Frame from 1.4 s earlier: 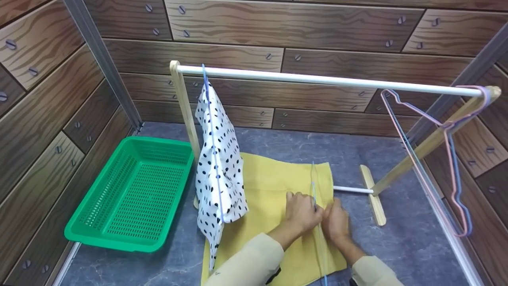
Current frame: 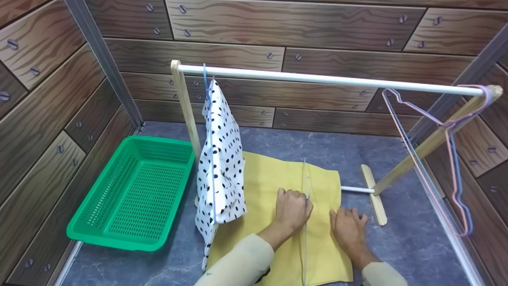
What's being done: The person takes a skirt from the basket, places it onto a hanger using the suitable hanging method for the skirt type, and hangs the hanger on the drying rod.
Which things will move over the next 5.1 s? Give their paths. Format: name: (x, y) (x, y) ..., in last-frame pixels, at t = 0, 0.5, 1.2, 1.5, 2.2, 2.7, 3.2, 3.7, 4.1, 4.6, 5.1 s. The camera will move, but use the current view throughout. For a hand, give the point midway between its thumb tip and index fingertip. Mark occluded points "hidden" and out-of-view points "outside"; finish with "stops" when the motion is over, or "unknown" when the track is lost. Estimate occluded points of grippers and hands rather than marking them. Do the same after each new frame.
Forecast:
yellow skirt: (278, 218) (279, 218) (288, 220) (288, 219) (306, 223) (312, 223) (299, 214) (273, 203) (265, 191) (258, 179) (254, 175)
light blue hanger: (305, 218) (303, 218) (295, 214) (294, 214) (322, 199) (330, 191) (316, 176) (291, 156) (279, 148) (266, 136) (260, 135)
left hand: (309, 206) (308, 205) (301, 201) (299, 199) (326, 188) (336, 181) (323, 159) (300, 139) (285, 128) (271, 117) unknown
right hand: (340, 216) (344, 217) (349, 218) (349, 217) (347, 217) (343, 213) (333, 204) (357, 182) (375, 159) (414, 105) (424, 88)

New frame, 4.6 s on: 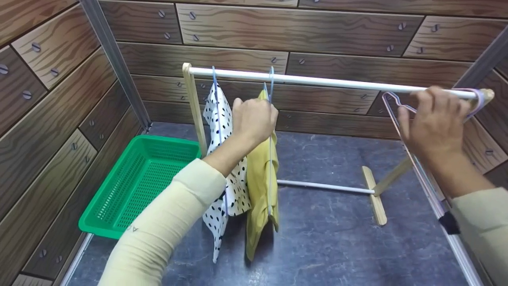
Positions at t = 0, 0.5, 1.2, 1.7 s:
yellow skirt: (262, 175) (258, 171) (253, 165) (253, 165)
light blue hanger: (270, 135) (264, 133) (257, 131) (257, 131)
right hand: (411, 107) (420, 91) stops

